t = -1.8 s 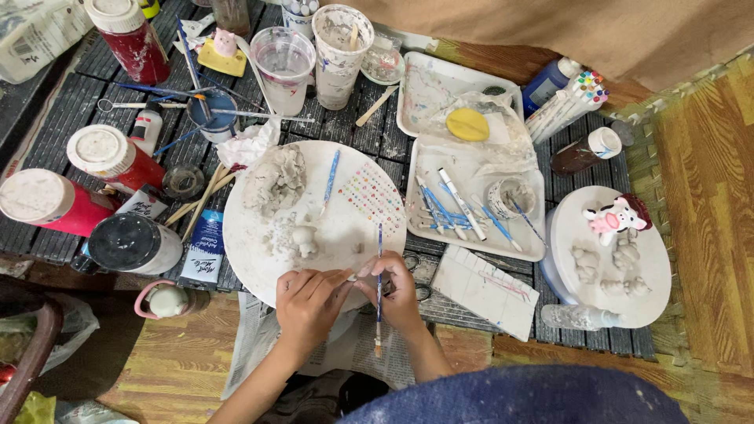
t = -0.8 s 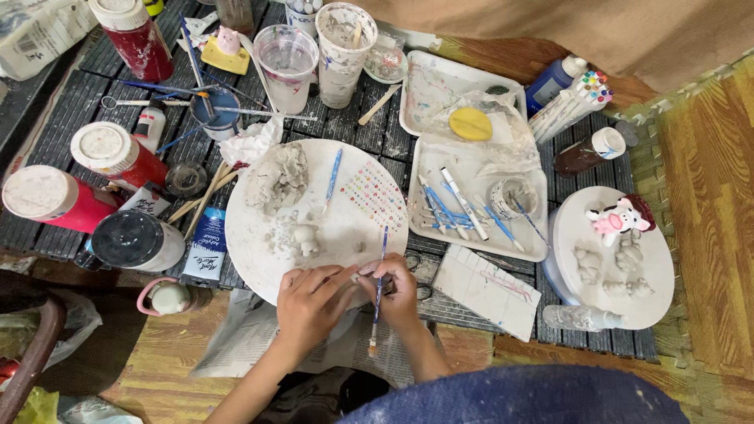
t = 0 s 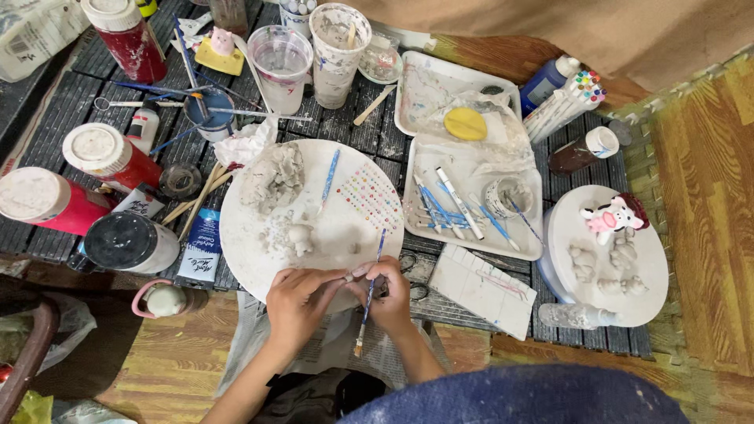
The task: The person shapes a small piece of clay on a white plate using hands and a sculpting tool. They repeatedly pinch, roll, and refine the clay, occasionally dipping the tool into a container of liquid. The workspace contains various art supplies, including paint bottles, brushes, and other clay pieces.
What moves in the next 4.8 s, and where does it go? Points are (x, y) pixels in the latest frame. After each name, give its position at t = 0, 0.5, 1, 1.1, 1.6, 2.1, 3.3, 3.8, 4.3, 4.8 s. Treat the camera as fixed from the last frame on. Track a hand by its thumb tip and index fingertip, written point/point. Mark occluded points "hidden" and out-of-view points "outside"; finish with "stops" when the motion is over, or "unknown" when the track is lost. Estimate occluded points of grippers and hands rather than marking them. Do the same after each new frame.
dark blue paintbrush: (371, 292) (374, 294) (374, 293) (375, 292) (374, 293) (374, 292) (367, 221) stops
small piece of gray clay: (350, 278) (354, 275) (352, 274) (353, 273) (349, 275) (346, 278) (336, 269) stops
left hand: (339, 283)/(338, 274) (340, 284)/(344, 270) (340, 283)/(343, 271) (339, 282)/(342, 271) (342, 286)/(342, 269) (339, 287)/(343, 272) (333, 287)/(327, 257) (331, 282)/(336, 265) stops
right hand: (348, 284)/(371, 275) (356, 279)/(368, 273) (354, 280)/(368, 273) (358, 277)/(369, 271) (353, 280)/(374, 276) (354, 286)/(374, 278) (338, 273)/(344, 266) (341, 272)/(350, 264) stops

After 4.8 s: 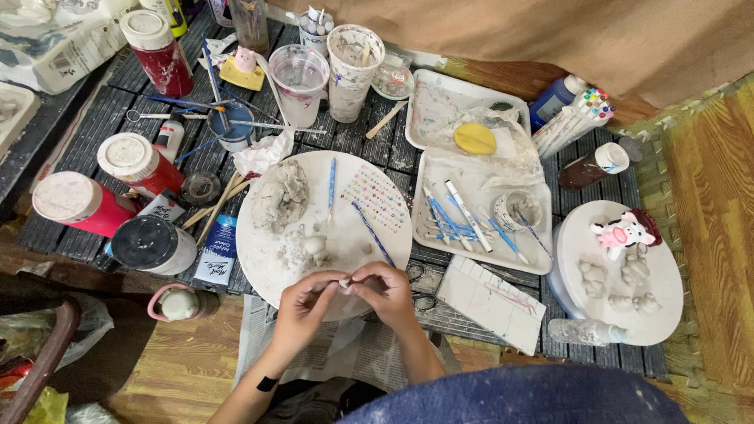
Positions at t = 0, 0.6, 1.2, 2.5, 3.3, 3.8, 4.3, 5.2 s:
small piece of gray clay: (345, 281) (341, 284) (346, 284) (347, 279) (352, 280) (350, 280) (343, 281) (290, 271)
left hand: (337, 288)/(344, 275) (338, 293)/(337, 281) (344, 295)/(341, 278) (345, 286)/(343, 274) (346, 287)/(345, 277) (346, 288)/(344, 274) (343, 286)/(334, 273) (292, 279)/(281, 261)
right hand: (352, 287)/(357, 278) (352, 286)/(353, 278) (353, 287)/(355, 280) (353, 283)/(356, 276) (355, 282)/(357, 273) (355, 282)/(357, 274) (357, 278)/(357, 273) (362, 263)/(366, 249)

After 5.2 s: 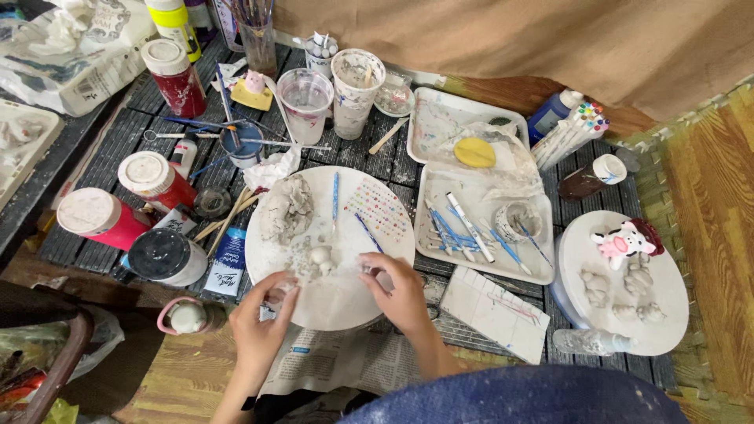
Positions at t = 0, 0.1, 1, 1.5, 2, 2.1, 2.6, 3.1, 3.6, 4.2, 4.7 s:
small piece of gray clay: (291, 284) (291, 284) (285, 295) (287, 299) (340, 305) (341, 306) (358, 294) stops
small rounded gray clay figurine: (322, 258) (322, 258) (322, 258) (323, 267) (347, 243) (345, 243) (349, 241) (353, 238) stops
left hand: (293, 293)/(283, 275) (295, 291)/(286, 274) (293, 304)/(289, 284) (296, 309)/(289, 284) (346, 312)/(343, 297) (348, 315)/(343, 297) (277, 270)/(243, 244) (289, 258)/(268, 236) (308, 270)/(283, 245) stops
right hand: (361, 276)/(364, 263) (351, 280)/(355, 266) (345, 255)/(337, 239) (319, 282)/(322, 255) (345, 256)/(348, 232) (339, 255)/(339, 231) (317, 224)/(319, 218) (339, 214)/(334, 213) (376, 130)/(374, 126) (366, 72)/(370, 69) (360, 73)/(369, 67)

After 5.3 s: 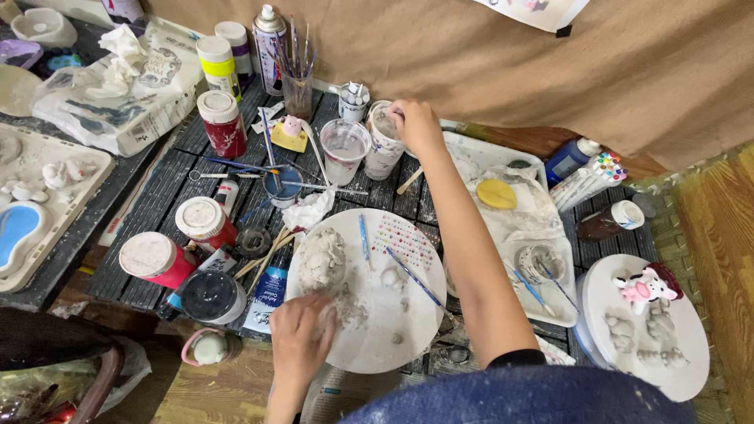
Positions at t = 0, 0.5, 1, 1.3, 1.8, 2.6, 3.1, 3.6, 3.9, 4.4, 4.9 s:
left hand: (334, 315)/(327, 299) (348, 327)/(333, 304) (324, 341)/(317, 318) (332, 310)/(327, 291) (335, 293)/(331, 279) (330, 300)/(329, 288) (329, 299)/(327, 287) (331, 299)/(329, 286) (333, 299)/(330, 287) (335, 301)/(332, 289) (325, 309)/(324, 303)
right hand: (392, 114)/(390, 109) (387, 122)/(391, 117) (389, 121)/(394, 116) (392, 119)/(395, 109) (399, 129)/(399, 124) (400, 127)/(403, 121) (401, 127)/(399, 124) (402, 121)/(405, 117) (397, 124)/(400, 119) (396, 128)/(398, 121) (400, 120)/(396, 109)

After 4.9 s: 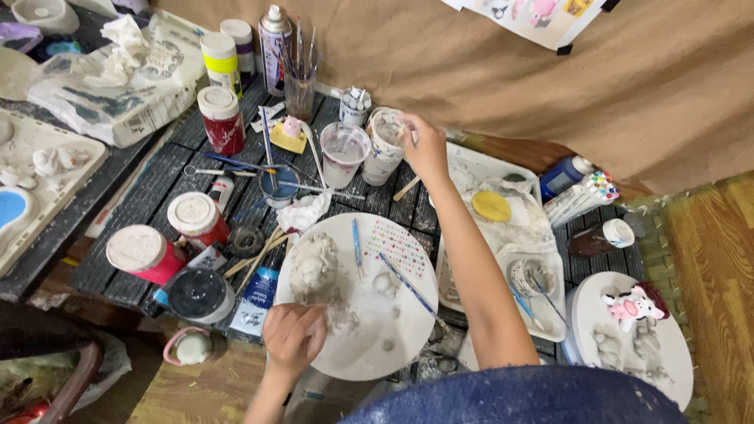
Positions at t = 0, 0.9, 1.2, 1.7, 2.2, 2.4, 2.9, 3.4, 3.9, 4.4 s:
small piece of gray clay: (388, 345) (383, 348) (376, 336) (360, 324) (363, 333) (365, 324) stops
left hand: (322, 310)/(321, 303) (380, 356)/(378, 334) (374, 344)/(373, 330) (357, 332)/(353, 316) (359, 342)/(353, 330) (355, 336)/(352, 323) (359, 337)/(358, 328) (359, 339)/(358, 330) (355, 340)/(360, 327) (360, 336)/(359, 323)
right hand: (404, 130)/(400, 118) (393, 321)/(395, 305) (391, 324)/(396, 312) (371, 340)/(372, 323) (365, 336)/(368, 324) (370, 330)/(372, 318) (367, 332)/(372, 320) stops

